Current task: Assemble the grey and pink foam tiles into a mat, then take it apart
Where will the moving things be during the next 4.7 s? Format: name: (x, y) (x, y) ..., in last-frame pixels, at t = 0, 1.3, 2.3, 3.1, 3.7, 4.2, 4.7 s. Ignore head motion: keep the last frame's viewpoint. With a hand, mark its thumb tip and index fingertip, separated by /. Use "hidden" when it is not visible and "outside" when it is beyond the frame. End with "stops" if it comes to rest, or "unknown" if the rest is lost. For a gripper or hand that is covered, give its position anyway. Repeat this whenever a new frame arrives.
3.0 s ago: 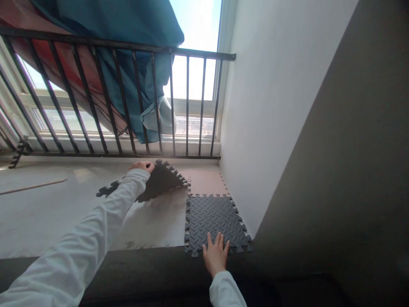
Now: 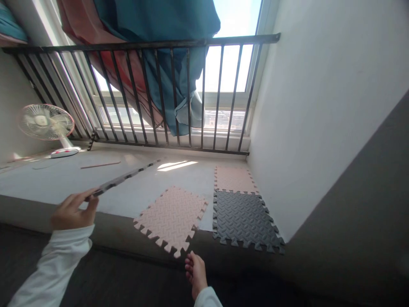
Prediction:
right hand: (190, 249)/(188, 256) (245, 234)/(244, 231) (244, 236)/(244, 233) stops

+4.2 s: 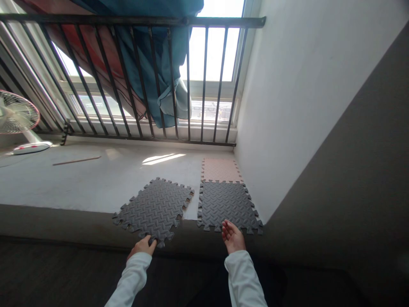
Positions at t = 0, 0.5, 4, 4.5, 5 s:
grey foam tile: (155, 209) (149, 207) (142, 212) (142, 212) hidden
pink foam tile: (220, 170) (220, 170) (217, 133) (141, 197) (137, 202)
left hand: (154, 239)/(151, 237) (146, 234)/(143, 233) (185, 124)/(185, 123) (95, 211)/(90, 211) (108, 213)/(102, 210)
right hand: (227, 222)/(227, 220) (227, 223)/(228, 221) (212, 228)/(214, 215) (217, 232)/(217, 221) (219, 233)/(219, 223)

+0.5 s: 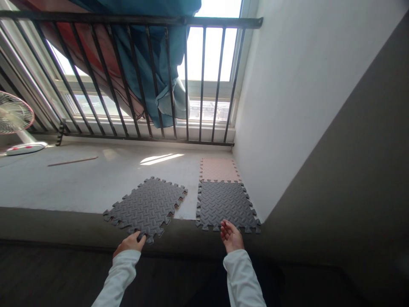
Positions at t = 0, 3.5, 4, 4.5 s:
grey foam tile: (147, 207) (139, 213) (139, 213) hidden
pink foam tile: (219, 169) (214, 132) (138, 197) (135, 202)
left hand: (143, 235)/(141, 234) (182, 124)/(182, 123) (91, 213)/(86, 212) (104, 214)/(98, 211)
right hand: (225, 222)/(226, 221) (210, 227)/(212, 215) (215, 231)/(215, 220) (217, 233)/(218, 223)

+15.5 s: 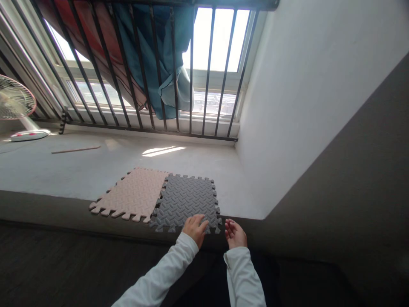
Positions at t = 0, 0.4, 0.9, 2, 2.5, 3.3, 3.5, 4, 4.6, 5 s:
grey foam tile: (187, 202) (192, 202) (211, 197) (231, 195) stops
left hand: (201, 234)/(208, 223) (155, 234)/(159, 212) (177, 220)/(182, 211) (196, 212)/(200, 208) (202, 213)/(200, 210) (201, 210)/(200, 206) (200, 208)/(199, 205) (201, 208)/(200, 205) (179, 208)/(181, 202) (149, 217)/(149, 211)

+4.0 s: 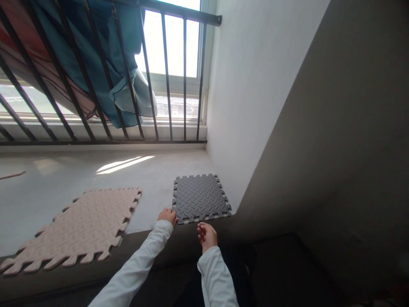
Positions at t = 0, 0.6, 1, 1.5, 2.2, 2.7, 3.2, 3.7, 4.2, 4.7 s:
pink foam tile: (84, 227) (84, 227) (86, 223) (104, 216) (153, 209) (191, 199) (192, 197) (190, 198) (187, 169) (193, 165)
left hand: (175, 219)/(174, 216) (149, 226)/(151, 218) (108, 250)/(108, 242) (137, 220)/(138, 216) (184, 224)/(184, 222) (214, 217)/(215, 204) (124, 203)/(114, 204) (127, 213)/(115, 202) (126, 216)/(117, 204) unknown
right hand: (201, 226)/(201, 223) (201, 225)/(201, 223) (199, 225)/(200, 223) (201, 227)/(201, 224) (201, 227)/(202, 224) (203, 225)/(203, 225) (203, 217)/(202, 213) (210, 210)/(210, 207) (199, 177)/(201, 176) (202, 175)/(203, 175)

